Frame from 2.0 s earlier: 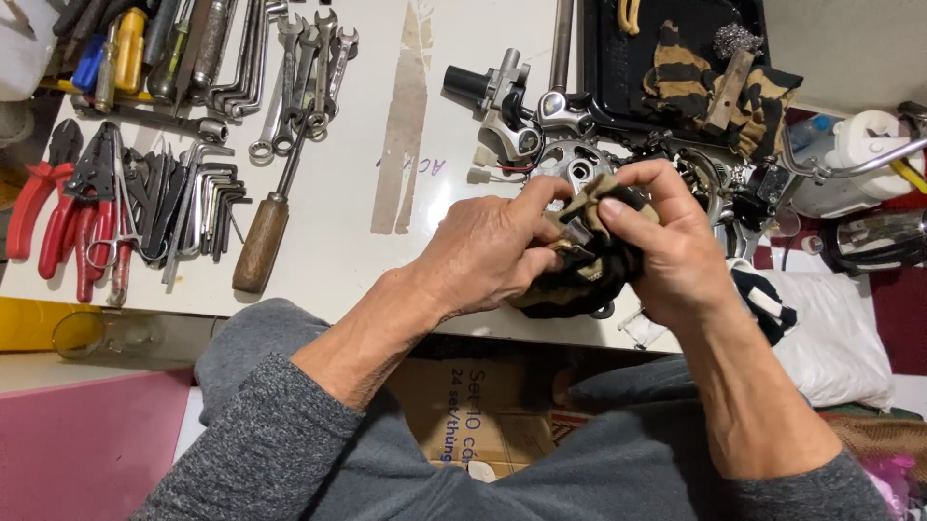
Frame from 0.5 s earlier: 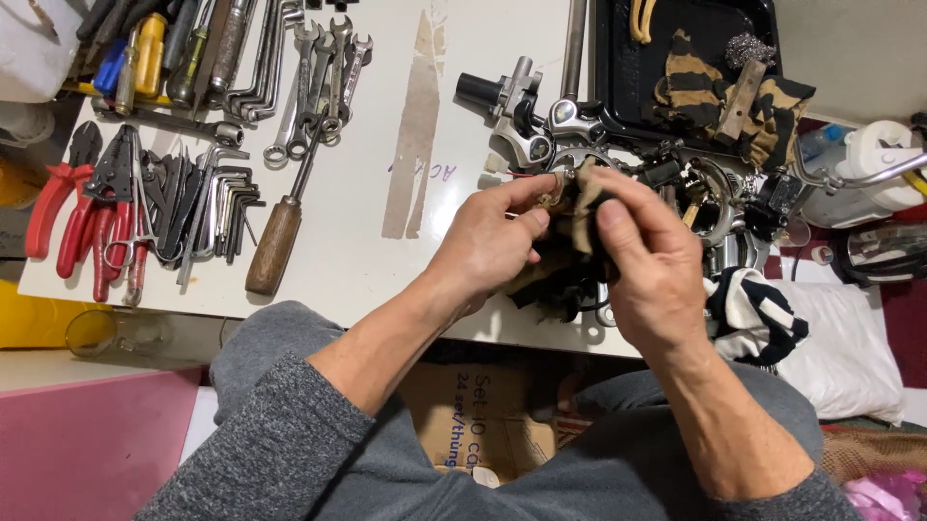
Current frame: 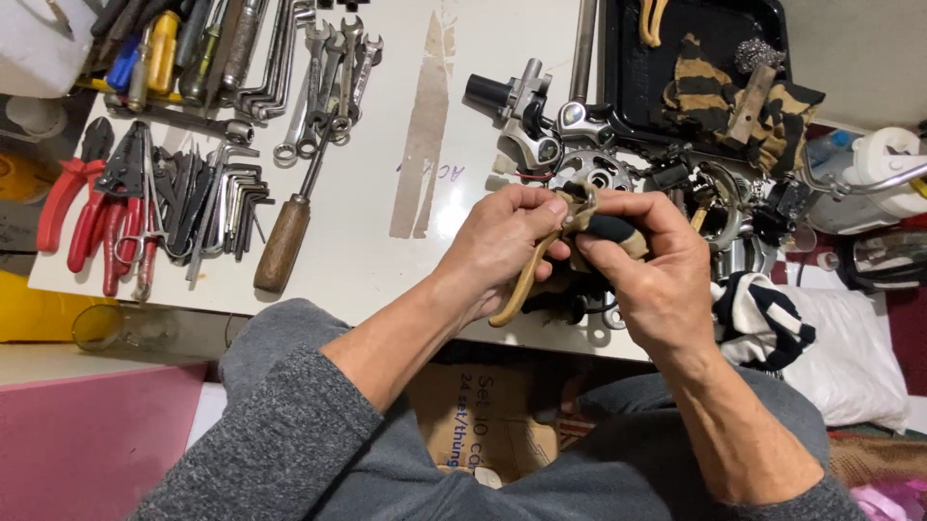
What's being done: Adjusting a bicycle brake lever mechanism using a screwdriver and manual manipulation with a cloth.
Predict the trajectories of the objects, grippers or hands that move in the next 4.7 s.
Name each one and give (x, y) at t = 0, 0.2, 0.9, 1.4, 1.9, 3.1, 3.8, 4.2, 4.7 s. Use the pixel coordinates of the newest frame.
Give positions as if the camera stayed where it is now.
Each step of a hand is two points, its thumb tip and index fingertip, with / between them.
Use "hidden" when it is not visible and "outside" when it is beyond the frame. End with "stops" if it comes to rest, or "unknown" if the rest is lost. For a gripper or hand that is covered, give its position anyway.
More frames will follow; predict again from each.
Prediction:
black and tan striped cloth: (591, 253) (591, 260) (609, 225) (601, 254) (597, 254) (585, 239) (601, 224) (569, 249) (555, 259)
left hand: (561, 201)/(559, 205) (571, 209)/(564, 203) (551, 189)/(554, 197) (588, 221)/(586, 211) (585, 217)/(583, 210) (561, 180)/(562, 185) (577, 190)/(578, 190) (560, 183)/(559, 191) (551, 186)/(543, 194)
right hand: (578, 239)/(600, 202) (581, 245)/(609, 213) (646, 189)/(651, 164) (609, 211)/(624, 183) (591, 227)/(615, 206) (612, 201)/(606, 172) (619, 196)/(635, 176) (570, 235)/(569, 212) (557, 239)/(552, 217)

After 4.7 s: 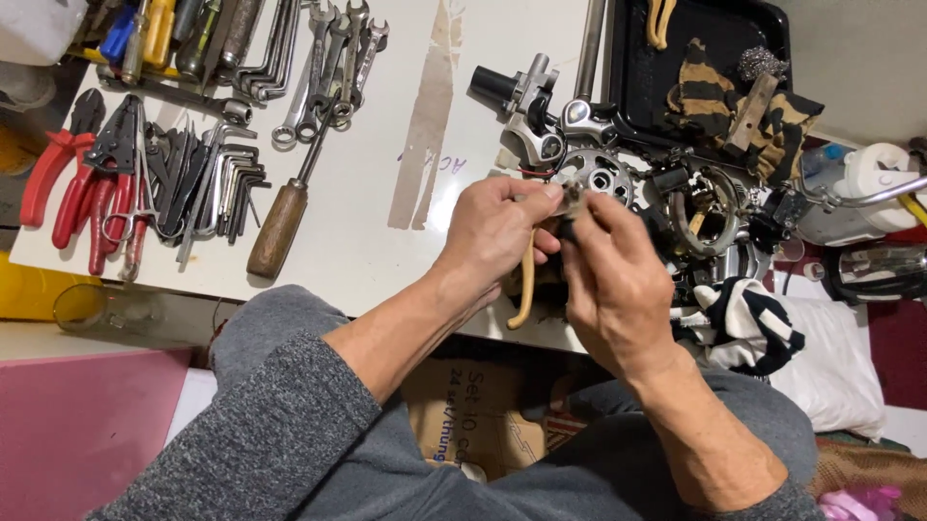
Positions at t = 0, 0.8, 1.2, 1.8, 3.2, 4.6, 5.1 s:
tan and silver brake lever: (530, 249) (535, 244) (529, 253) (551, 266) (530, 232) (557, 240) (552, 243)
black and tan striped cloth: (562, 258) (571, 259) (567, 267) (586, 267) (638, 220) (588, 237) (583, 242)
left hand: (561, 183)/(551, 191) (564, 173)/(556, 177) (561, 181)/(563, 184) (593, 201)/(593, 202) (541, 171)/(567, 178) (573, 187)/(570, 192) (574, 189)/(571, 195)
right hand: (565, 237)/(561, 214) (602, 229)/(602, 218) (598, 226)/(596, 214) (600, 221)/(621, 204) (727, 167)/(711, 161) (587, 233)/(594, 219) (587, 230)/(602, 219)

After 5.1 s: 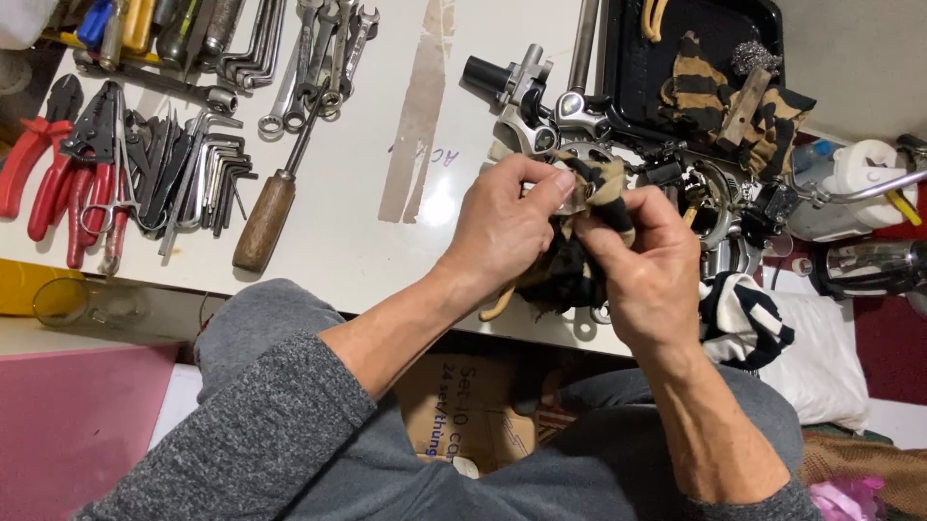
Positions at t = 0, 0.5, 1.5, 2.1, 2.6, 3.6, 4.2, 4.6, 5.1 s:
tan and silver brake lever: (547, 236) (538, 231) (558, 239) (556, 232) (566, 257) (566, 223) (560, 220) (570, 237) (565, 237)
black and tan striped cloth: (579, 234) (607, 219) (596, 240) (630, 212) (608, 219) (614, 232) (579, 250) (579, 271) (575, 278)
left hand: (571, 180)/(568, 186) (557, 166)/(559, 175) (586, 180)/(580, 188) (576, 172)/(575, 173) (583, 198)/(588, 193) (561, 165)/(569, 158) (571, 200)/(585, 173) (586, 213)/(602, 174) (582, 212)/(586, 196)
right hand: (583, 223)/(599, 212) (635, 185)/(643, 172) (601, 218)/(616, 188) (635, 197)/(639, 168) (610, 194)/(616, 184) (680, 189)/(636, 181) (572, 257)/(591, 211) (561, 250)/(570, 231) (554, 269)/(559, 254)

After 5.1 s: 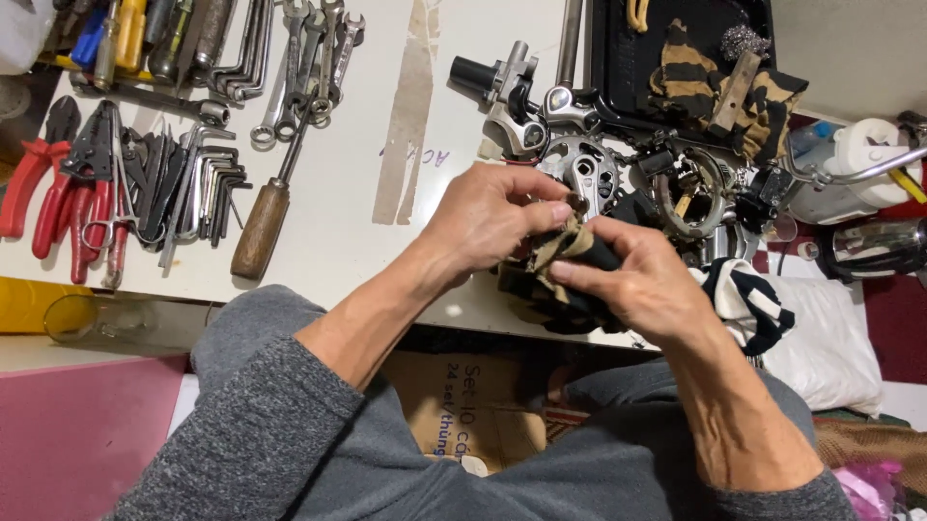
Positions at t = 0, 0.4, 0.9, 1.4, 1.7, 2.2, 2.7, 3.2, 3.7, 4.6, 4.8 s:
black and tan striped cloth: (565, 272) (563, 273) (565, 275) (582, 276) (586, 274) (585, 248) (583, 285) (585, 300) (582, 281) (605, 280) (598, 258)
left hand: (568, 206)/(572, 190) (563, 199)/(573, 186) (556, 221)/(572, 200) (554, 247)/(599, 206) (539, 251)/(572, 244) (523, 244)/(550, 237) (534, 246)/(560, 239) (532, 253)/(565, 247) (525, 233)/(549, 222) (508, 215)/(552, 183) (541, 225)/(523, 214)
right hand: (543, 264)/(549, 249) (542, 255)/(544, 242) (557, 245)/(557, 242) (567, 274)/(600, 255) (552, 265)/(572, 253) (622, 225)/(575, 214) (579, 248)/(583, 231) (578, 277)/(572, 265) (581, 257)/(578, 241) (634, 215)/(633, 231) (645, 212)/(647, 217)

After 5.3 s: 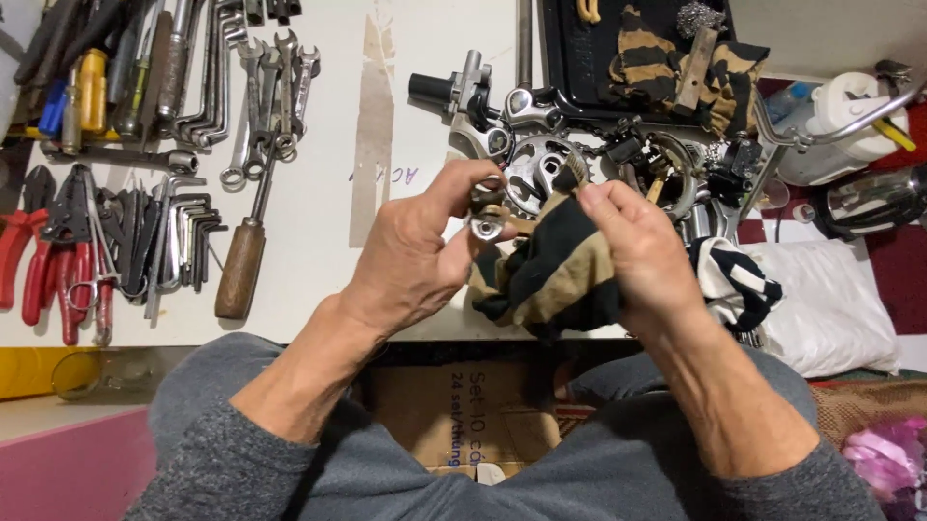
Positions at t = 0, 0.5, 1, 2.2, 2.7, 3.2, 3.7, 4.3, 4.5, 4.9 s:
tan and silver brake lever: (507, 221) (487, 220) (507, 213) (490, 225) (502, 221) (492, 219) (497, 174) (504, 207) (518, 206) (539, 161)
black and tan striped cloth: (553, 268) (521, 251) (552, 242) (547, 220) (567, 204) (562, 206) (513, 207) (534, 216) (565, 195) (531, 218)
left hand: (504, 222)/(503, 182) (484, 205)/(467, 167) (483, 218)/(492, 180) (483, 235)/(484, 208) (505, 231)/(484, 210) (508, 228)/(483, 197) (490, 172)/(490, 191) (508, 192)/(500, 214) (520, 176)/(513, 204) (506, 159)/(524, 219)
right hand: (585, 188)/(574, 213) (601, 180)/(589, 175) (619, 163)/(602, 188) (573, 186)/(591, 164) (616, 161)/(602, 140) (615, 155)/(620, 154) (517, 224)/(517, 185) (555, 188)/(558, 163) (616, 151)/(620, 124) (527, 200)/(542, 166)

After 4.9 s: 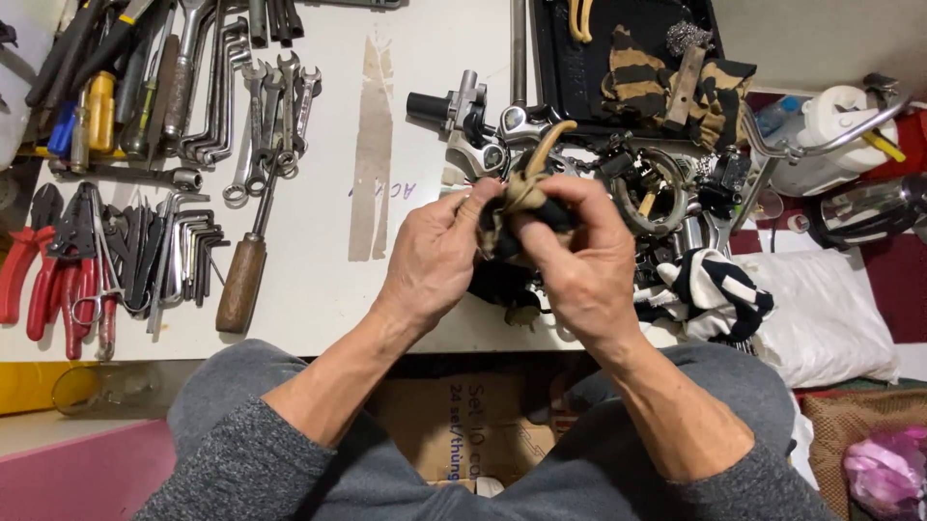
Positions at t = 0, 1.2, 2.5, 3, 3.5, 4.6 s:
tan and silver brake lever: (527, 177) (484, 215) (469, 174) (507, 187) (488, 219) (506, 236)
black and tan striped cloth: (521, 232) (535, 234) (516, 255) (531, 201) (547, 211) (554, 209)
left hand: (495, 176)/(514, 232) (503, 209)/(503, 196) (488, 179)/(477, 141) (504, 210)/(513, 175) (518, 230)/(523, 189) (524, 251)/(527, 238)
right hand: (517, 214)/(531, 182) (557, 213)/(568, 174) (560, 200)/(555, 187) (551, 204)/(547, 165) (558, 214)/(571, 192) (569, 196)/(580, 177)

